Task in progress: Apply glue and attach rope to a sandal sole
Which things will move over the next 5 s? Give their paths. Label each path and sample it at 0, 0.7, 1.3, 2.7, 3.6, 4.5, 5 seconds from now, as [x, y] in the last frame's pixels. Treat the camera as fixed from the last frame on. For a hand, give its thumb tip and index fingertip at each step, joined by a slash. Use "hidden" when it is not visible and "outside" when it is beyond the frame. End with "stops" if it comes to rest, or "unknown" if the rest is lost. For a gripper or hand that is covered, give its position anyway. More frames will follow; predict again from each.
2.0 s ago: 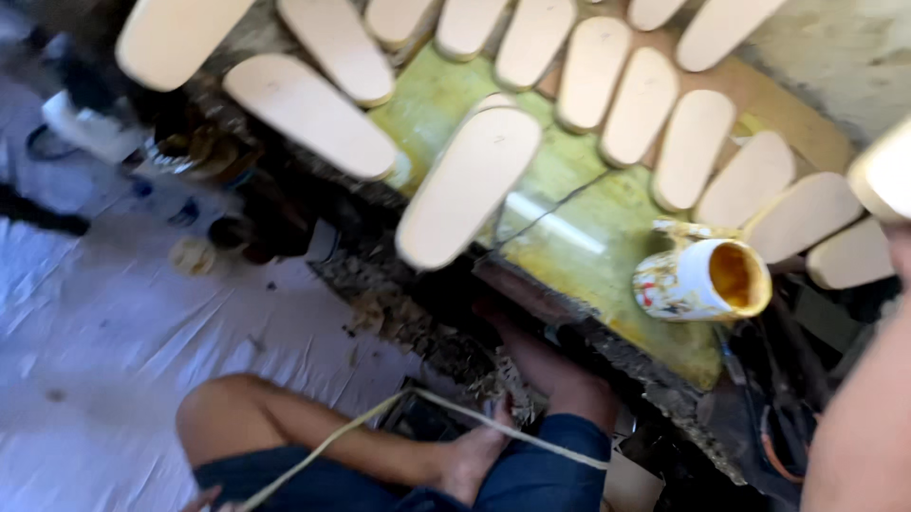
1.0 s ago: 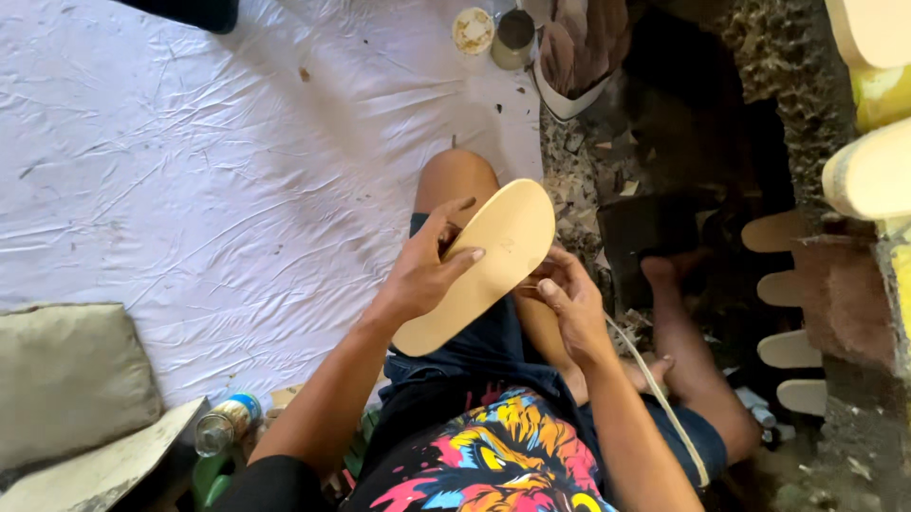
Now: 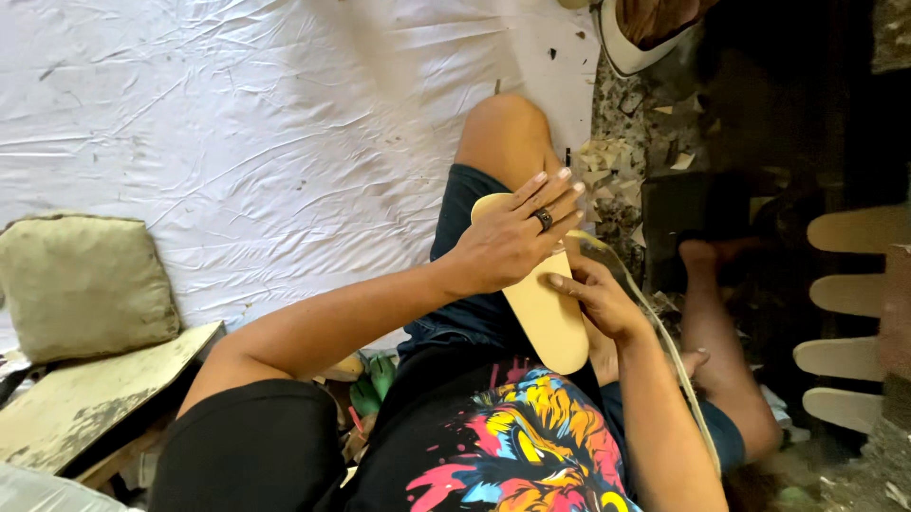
beige sandal sole: [535, 287] [538, 263] [535, 265] [532, 242] [522, 249] [522, 259] [518, 260]
braided jute rope: [652, 316] [652, 316] [652, 316] hidden [682, 293] [687, 276] [674, 272]
left hand: [572, 242]/[586, 212] [555, 234]/[565, 199] [554, 234]/[560, 207] [522, 226]/[525, 189] [555, 259]/[555, 238] [564, 278]/[559, 263] [566, 283]/[564, 268]
right hand: [549, 278]/[539, 260] [516, 269]/[567, 216] [502, 281]/[555, 212] [572, 257]/[569, 230] [680, 277]/[675, 267] [607, 293]/[619, 282] [593, 294]/[608, 287]

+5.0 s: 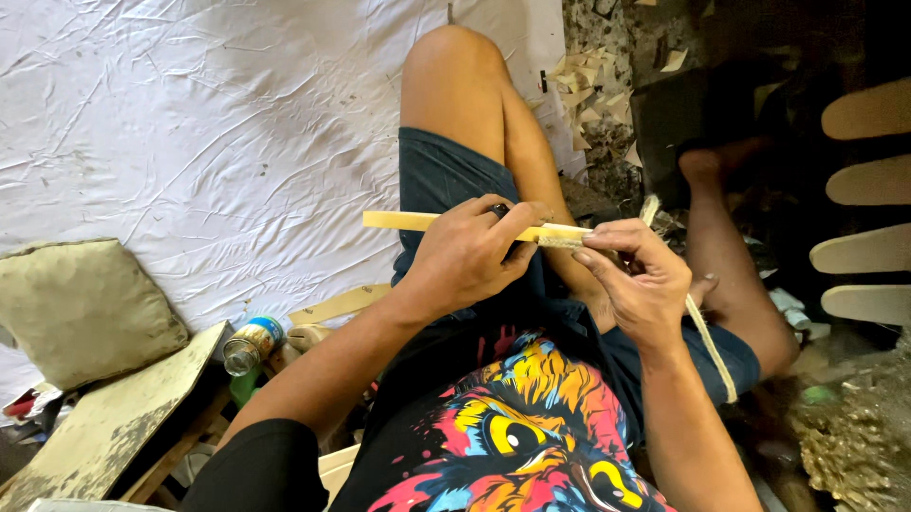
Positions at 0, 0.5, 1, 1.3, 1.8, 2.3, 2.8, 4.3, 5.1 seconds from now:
beige sandal sole: [481, 228] [482, 230] [486, 230] [486, 226] [487, 226] [486, 228] [534, 228] [583, 246] [611, 259]
braided jute rope: [655, 220] [658, 214] [714, 205] [668, 213] [671, 210] [670, 212] [695, 210] [745, 269] outside
left hand: [539, 244]/[533, 228] [545, 248]/[533, 226] [544, 248]/[527, 237] [540, 244]/[529, 236] [537, 243]/[527, 239] [534, 246]/[519, 242] [527, 242]/[531, 156] [657, 256]/[676, 147] [673, 295]/[674, 173]
right hand: [573, 248]/[589, 238] [567, 253]/[582, 244] [617, 262]/[622, 264] [608, 253]/[614, 267] [604, 252]/[612, 265] [599, 247]/[610, 262] [599, 232]/[613, 242] [695, 199]/[717, 153] [733, 237]/[736, 230]

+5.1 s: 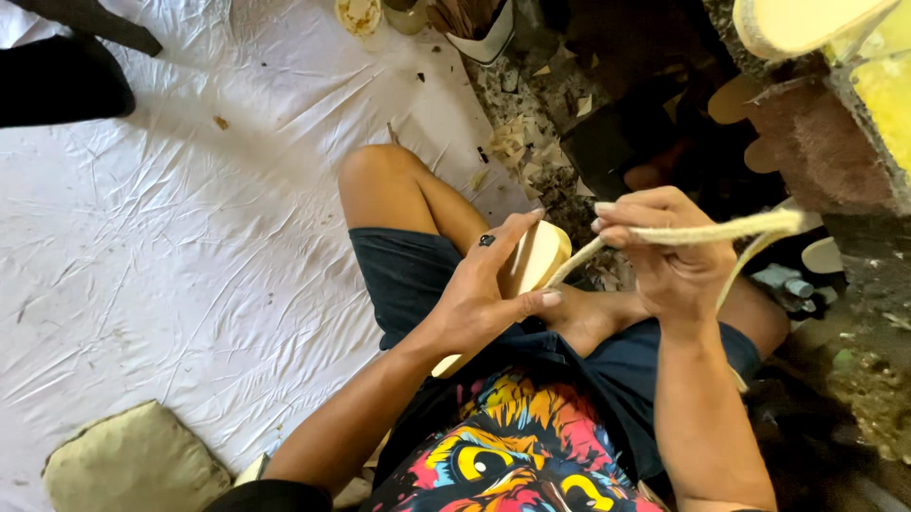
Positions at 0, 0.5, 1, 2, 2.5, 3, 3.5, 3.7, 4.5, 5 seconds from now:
beige sandal sole: [515, 282] [517, 284] [530, 286] [565, 269] [556, 270] [548, 277] [487, 243] [476, 257] [452, 269] [441, 278]
braided jute rope: [712, 232] [648, 185] [678, 195] [771, 288] [676, 207] [649, 235] [636, 257] [641, 258] [573, 235] [553, 249]
left hand: [568, 295]/[541, 201] [567, 302]/[543, 208] [580, 313]/[557, 204] [588, 328]/[598, 206] [573, 328]/[583, 211] [592, 327]/[560, 197] [531, 277]/[535, 243] [492, 303]/[502, 276] [476, 322]/[478, 298] [459, 329]/[456, 306]
right hand: [594, 235]/[598, 229] [571, 201]/[572, 204] [601, 200]/[593, 205] [650, 256]/[662, 242] [609, 211]/[607, 219] [568, 229]/[580, 229] [569, 257]/[577, 239] [585, 257]/[585, 254] [520, 243]/[526, 243] [495, 261]/[503, 256]

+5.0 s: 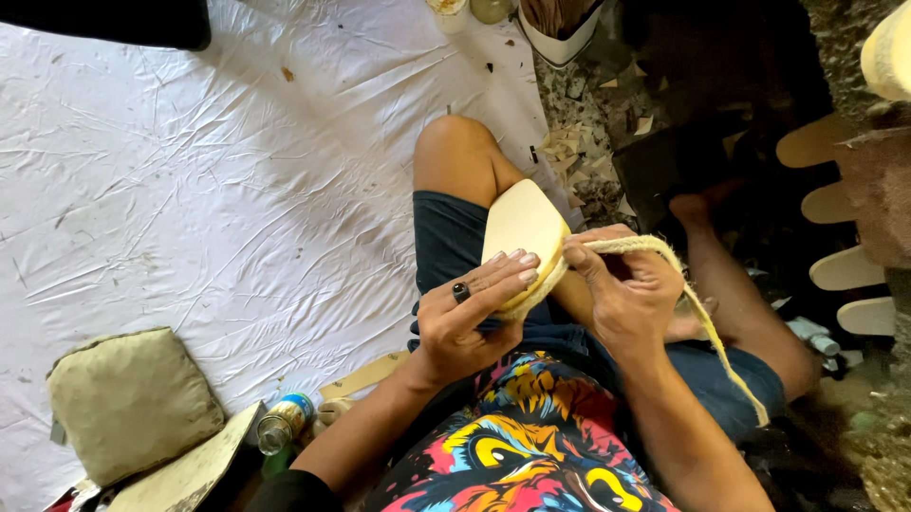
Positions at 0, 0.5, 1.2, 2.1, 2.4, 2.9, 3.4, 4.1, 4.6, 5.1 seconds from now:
beige sandal sole: [524, 247] [543, 250] [525, 257] [511, 249] [525, 246] [522, 239] [518, 240] [649, 313] [633, 303] [620, 300]
braided jute rope: [626, 245] [629, 283] [601, 270] [564, 288] [577, 283] [579, 270] [576, 269] [675, 342] [685, 322] [671, 309]
left hand: [529, 299]/[536, 276] [536, 307]/[547, 272] [514, 308]/[519, 280] [502, 310]/[494, 257] [501, 309]/[506, 263] [496, 298]/[503, 257] [497, 301]/[500, 258] [624, 352]/[646, 305] [614, 345]/[628, 299] [605, 337]/[616, 292]
right hand: [566, 246]/[574, 244] [594, 275]/[608, 267] [562, 259]/[569, 259] [497, 293]/[509, 277] [537, 286]/[543, 274] [538, 264]/[547, 261] [526, 259]/[537, 259] [648, 344]/[658, 338] [655, 310]/[664, 312] [633, 297]/[649, 299]

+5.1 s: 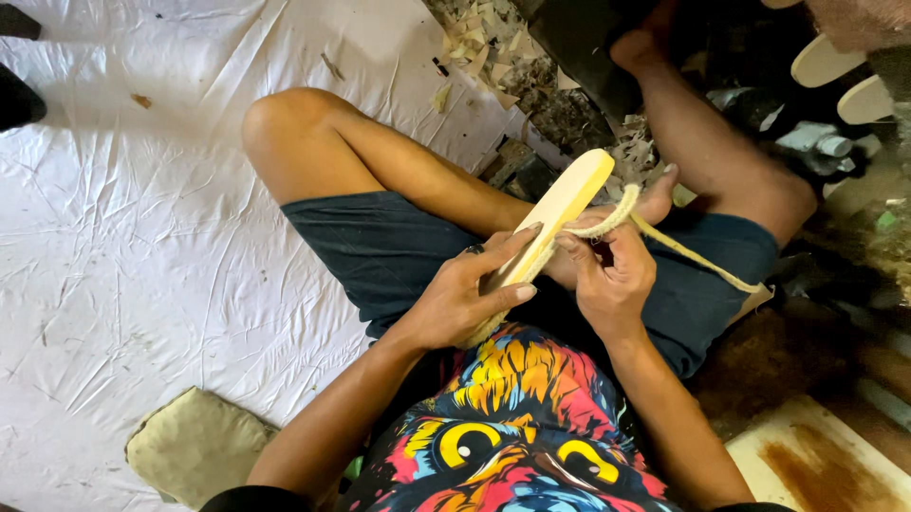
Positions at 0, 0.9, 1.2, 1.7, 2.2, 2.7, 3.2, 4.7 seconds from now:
beige sandal sole: [541, 239] [523, 231] [537, 220] [567, 252] [561, 261] [553, 263] [560, 237] [527, 242]
braided jute rope: [604, 225] [589, 162] [627, 188] [682, 210] [672, 202] [667, 202] [665, 191] [650, 161]
left hand: [535, 291]/[536, 228] [538, 206]/[549, 175] [566, 236]/[563, 148] [573, 288]/[587, 213] [572, 296]/[587, 220] [564, 293]/[577, 220] [571, 271]/[580, 173] [616, 174]/[615, 205]
right hand: [557, 227]/[576, 221] [541, 188]/[554, 194] [616, 192]/[635, 150] [666, 199]/[669, 183] [656, 188]/[658, 187] [645, 185]/[648, 187] [641, 171]/[651, 168] [678, 132]/[665, 171]

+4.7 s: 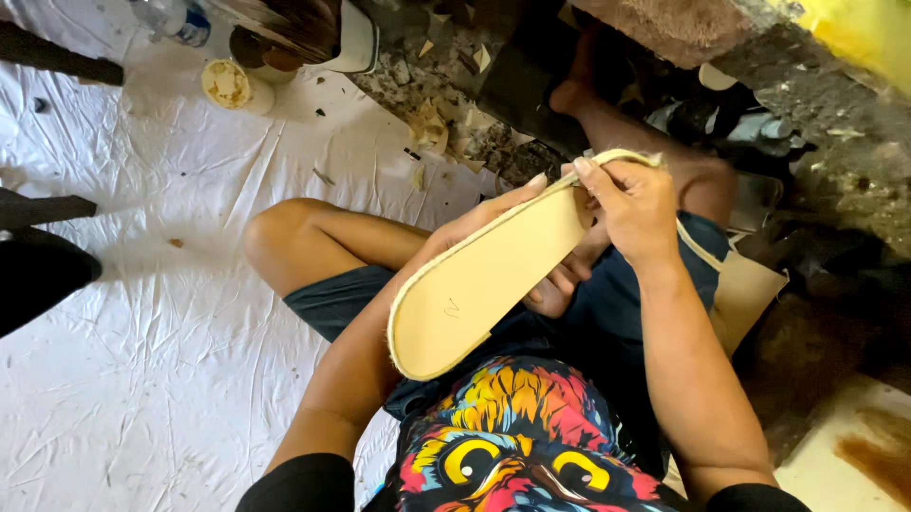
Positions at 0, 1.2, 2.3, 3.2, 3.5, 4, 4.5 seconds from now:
beige sandal sole: [491, 276] [498, 276] [487, 293] [469, 281] [472, 280] [462, 293] [479, 278]
braided jute rope: [564, 182] [555, 214] [540, 204] [516, 196] [485, 221] [457, 249] [555, 230]
left hand: [543, 199]/[562, 226] [540, 274]/[530, 170] [525, 255]/[520, 181] [510, 187]/[554, 264] [522, 196]/[564, 249] [496, 218]/[525, 226] [528, 269]/[522, 189]
right hand: [576, 154]/[580, 187] [553, 204]/[551, 199] [539, 195]/[539, 193] [573, 190]/[567, 187] [489, 265]/[497, 208] [467, 263]/[455, 234] [580, 206]/[563, 216]

